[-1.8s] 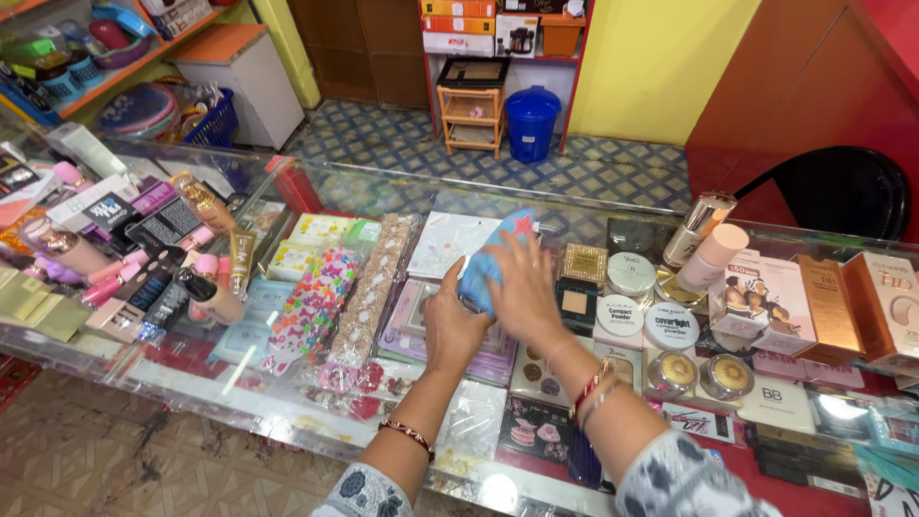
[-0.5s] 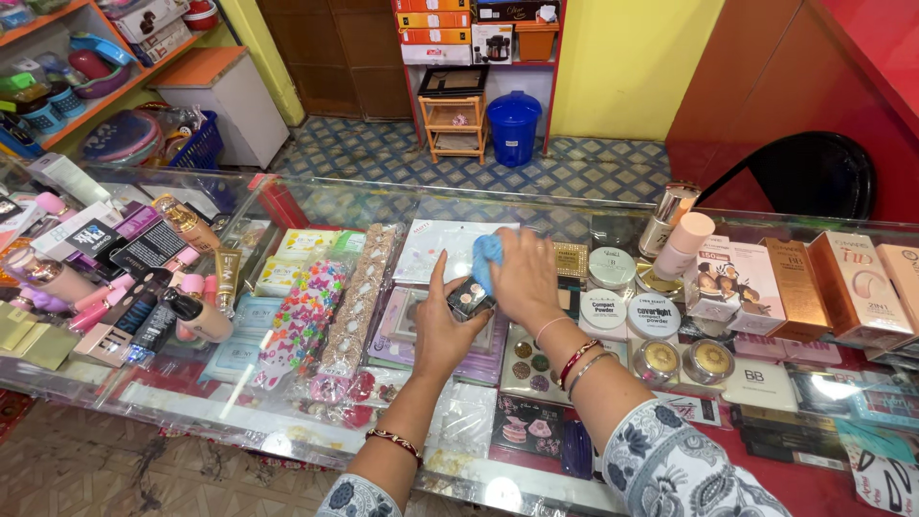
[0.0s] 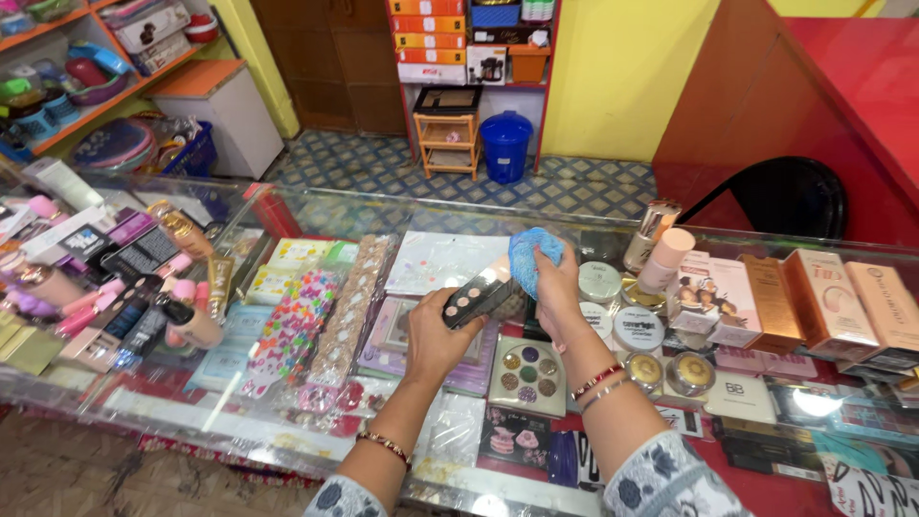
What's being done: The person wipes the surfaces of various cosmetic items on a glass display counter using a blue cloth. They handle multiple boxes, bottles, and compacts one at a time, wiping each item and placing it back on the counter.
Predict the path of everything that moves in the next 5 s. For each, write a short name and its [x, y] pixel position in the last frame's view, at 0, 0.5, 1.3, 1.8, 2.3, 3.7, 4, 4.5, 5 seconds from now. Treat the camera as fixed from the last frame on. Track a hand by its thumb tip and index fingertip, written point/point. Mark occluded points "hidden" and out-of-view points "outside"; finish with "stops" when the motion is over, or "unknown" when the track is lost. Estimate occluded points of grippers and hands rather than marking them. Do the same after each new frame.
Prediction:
blue cloth: [531, 256] [516, 271] [591, 309] [708, 338] [708, 338] [708, 338] [708, 338] [424, 325] [252, 335]
black and peach Fit Skin box: [481, 294] [483, 222] [539, 227] [690, 223] [813, 254] [790, 289] stops
beige foundation bottle with black cap: [194, 323] [194, 323] [194, 323] [194, 323] [194, 323] [194, 323] [194, 323] [194, 323] [165, 311]
left hand: [480, 320]/[462, 295] [480, 238]/[511, 239] [548, 247]/[559, 253] [695, 255]/[694, 227] [789, 283]/[778, 269] [736, 298]/[746, 264] [604, 286]/[619, 254] [401, 294]/[393, 259] [203, 311]/[115, 295]
right hand: [537, 247]/[543, 237] [507, 293]/[513, 246] [577, 315]/[591, 256] [740, 282]/[730, 246] [822, 311]/[849, 283] [758, 319]/[780, 277] [607, 336]/[635, 267] [448, 345]/[424, 300] [321, 348]/[291, 306]

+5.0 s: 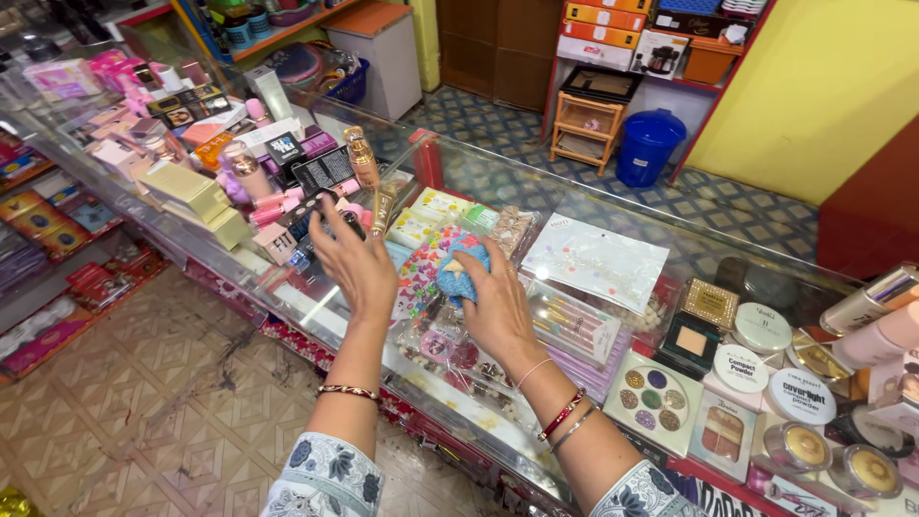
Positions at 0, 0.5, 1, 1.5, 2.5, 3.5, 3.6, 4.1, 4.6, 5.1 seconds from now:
blue cloth: [461, 271] [485, 258] [712, 246] [721, 276] [732, 291] [715, 294] [729, 300] [786, 329] [850, 345] [908, 379]
beige foundation bottle with black cap: [349, 223] [381, 237] [615, 271] [631, 270] [664, 267] [610, 242] [630, 243] [691, 298] [726, 298] [782, 313]
left hand: [376, 233]/[321, 196] [404, 241]/[365, 214] [626, 292]/[618, 248] [652, 305]/[642, 251] [638, 299]/[673, 244] [619, 217]/[632, 245] [644, 219]/[649, 249] [712, 217]/[695, 250] [770, 235]/[733, 263] [820, 251]/[794, 287]
right hand: [469, 301]/[457, 253] [489, 290]/[487, 244] [663, 259]/[695, 226] [648, 283]/[677, 255] [650, 296]/[684, 262] [631, 310]/[648, 269] [633, 317]/[636, 287] [658, 331]/[671, 302] [701, 329]/[716, 311] [745, 344]/[768, 339]

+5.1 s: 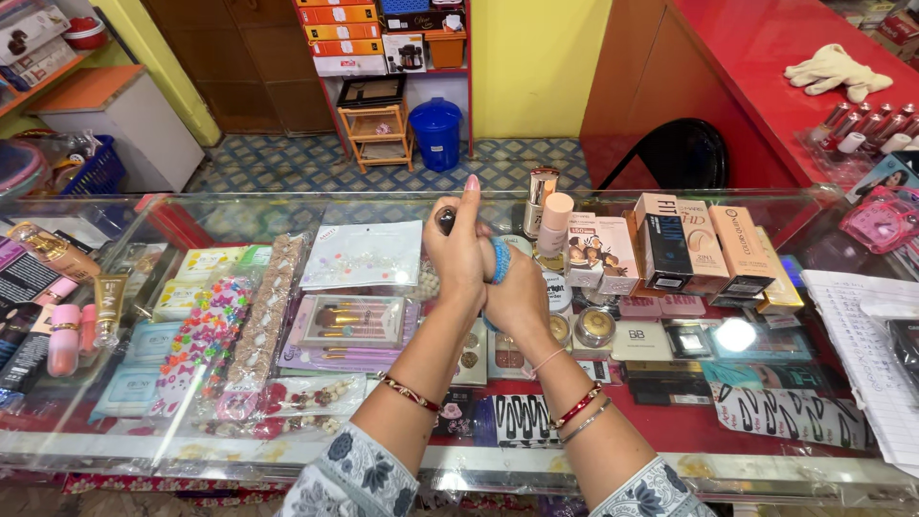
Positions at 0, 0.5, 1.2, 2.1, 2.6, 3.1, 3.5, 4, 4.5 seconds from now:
blue cloth: [498, 261] [533, 277] [524, 289] [545, 268] [520, 243] [536, 252] [530, 250] [538, 251] [527, 219]
beige foundation bottle with black cap: [468, 241] [521, 241] [536, 229] [492, 234] [510, 230] [523, 236] [516, 236] [523, 217] [525, 267]
left hand: [471, 184]/[470, 217] [507, 216]/[509, 214] [538, 219]/[525, 208] [462, 205]/[466, 196] [472, 186]/[507, 203] [478, 171]/[506, 214] [458, 176]/[493, 201] [541, 223]/[524, 208] [485, 213]/[529, 256]
right hand: [472, 275]/[490, 263] [514, 295]/[518, 282] [524, 314]/[524, 258] [524, 279]/[547, 251] [494, 272]/[513, 234] [494, 277]/[511, 245] [496, 271]/[514, 257] [516, 267]/[519, 230] [530, 211]/[529, 205]

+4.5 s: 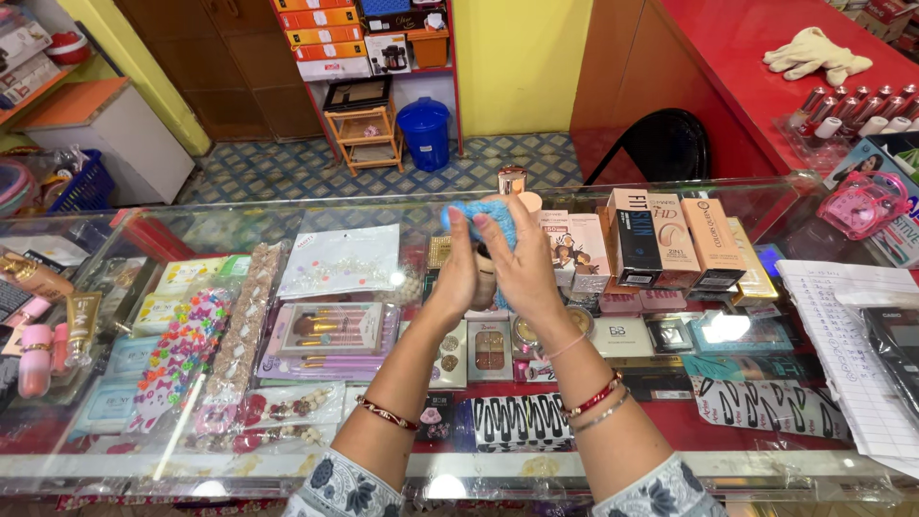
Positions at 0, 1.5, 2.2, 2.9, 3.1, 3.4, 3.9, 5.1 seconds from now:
blue cloth: [484, 221] [521, 252] [496, 311] [500, 341] [495, 336] [466, 318] [315, 298] [137, 299]
beige foundation bottle with black cap: [484, 270] [489, 250] [494, 235] stops
tan bottle with ornate gold cap: [34, 277] [34, 277] [34, 277] [34, 277] [34, 277] [34, 277] [34, 277] [29, 252]
left hand: [448, 216]/[497, 258] [488, 233]/[486, 245] [510, 251]/[484, 227] [510, 248]/[486, 226] [510, 250]/[485, 223] [479, 258]/[460, 214] [304, 270]/[289, 239] [64, 256]/outside
right hand: [485, 214]/[487, 207] [528, 250]/[532, 233] [487, 311]/[503, 263] [486, 310]/[508, 255] [487, 308]/[510, 256] [471, 302]/[493, 285] [315, 294]/[309, 277] [136, 346]/[130, 310]

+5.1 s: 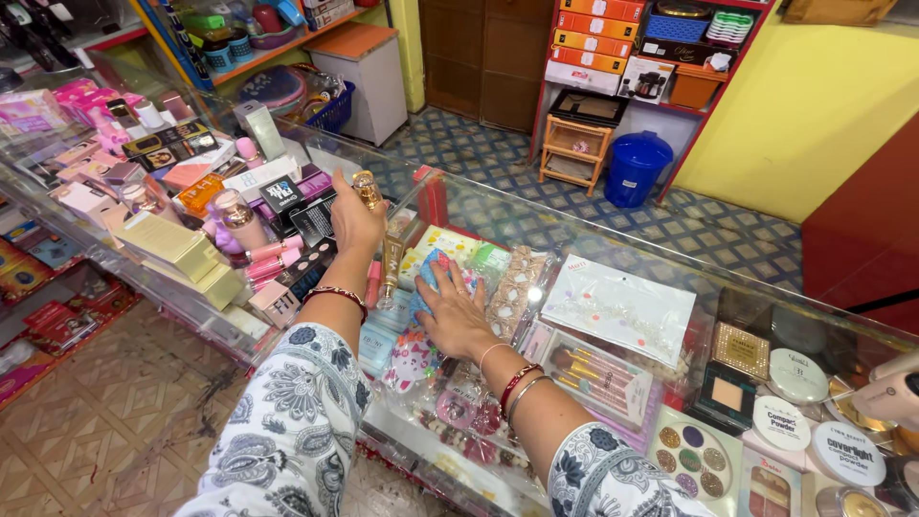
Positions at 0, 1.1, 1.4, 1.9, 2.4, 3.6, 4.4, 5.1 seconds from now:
blue cloth: [431, 273] [681, 339] [810, 325] [739, 316] [727, 318] [748, 320] [725, 340] [715, 330]
tan bottle with ornate gold cap: [368, 195] [662, 320] [717, 344] [719, 333] [721, 322] [743, 327] [727, 315] [705, 305]
left hand: [384, 207]/[335, 174] [688, 334]/[662, 297] [735, 365]/[717, 327] [745, 383]/[728, 330] [714, 378]/[709, 320] [744, 375]/[735, 329] [724, 376]/[724, 340] [722, 364]/[679, 308]
right hand: [418, 317]/[419, 279] [670, 367]/[672, 333] [808, 340]/[824, 302] [730, 302]/[734, 308] [782, 289]/[732, 311] [777, 331]/[753, 317] [777, 324]/[744, 318] [699, 344]/[716, 319]

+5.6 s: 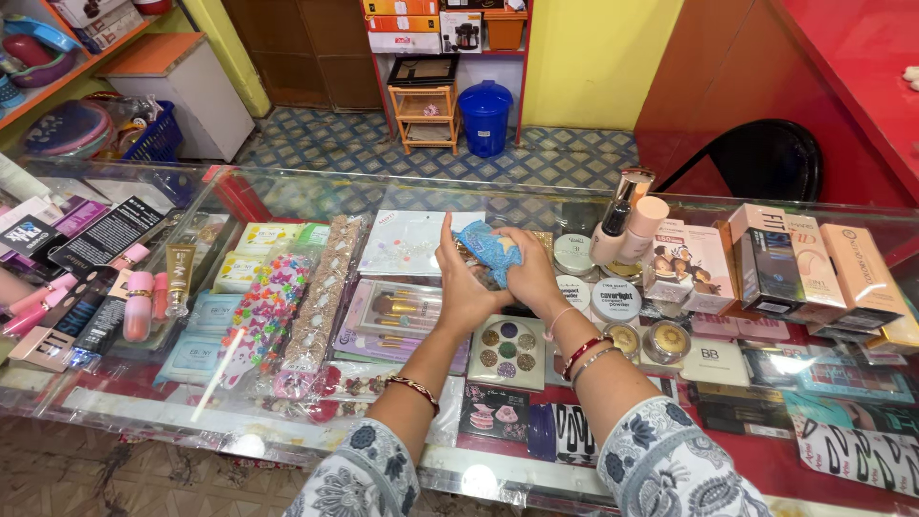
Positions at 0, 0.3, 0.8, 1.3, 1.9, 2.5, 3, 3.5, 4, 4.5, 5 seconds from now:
blue cloth: [491, 248] [501, 245] [469, 236] [494, 237] [503, 237] [462, 235] [489, 238] [501, 254] [492, 251] [531, 276] [580, 326]
tan bottle with ornate gold cap: [474, 261] [467, 252] [466, 253] [483, 251] [482, 254] [454, 260] [459, 251] [465, 241] [470, 239] [526, 226] [593, 233]
left hand: [514, 291]/[445, 215] [489, 253]/[464, 230] [470, 242]/[468, 243] [472, 248]/[466, 242] [477, 251]/[466, 233] [467, 249]/[452, 238] [475, 246]/[447, 228] [477, 243]/[450, 225] [490, 254]/[479, 219] [538, 246]/[529, 205] [606, 243]/[589, 200]
right hand: [516, 269]/[492, 233] [522, 249]/[510, 233] [484, 247]/[490, 233] [515, 225]/[518, 232] [511, 232]/[520, 230] [485, 271]/[482, 226] [494, 265]/[500, 235] [519, 279]/[518, 268] [495, 282]/[504, 229] [517, 282]/[518, 262] [579, 321]/[587, 314]

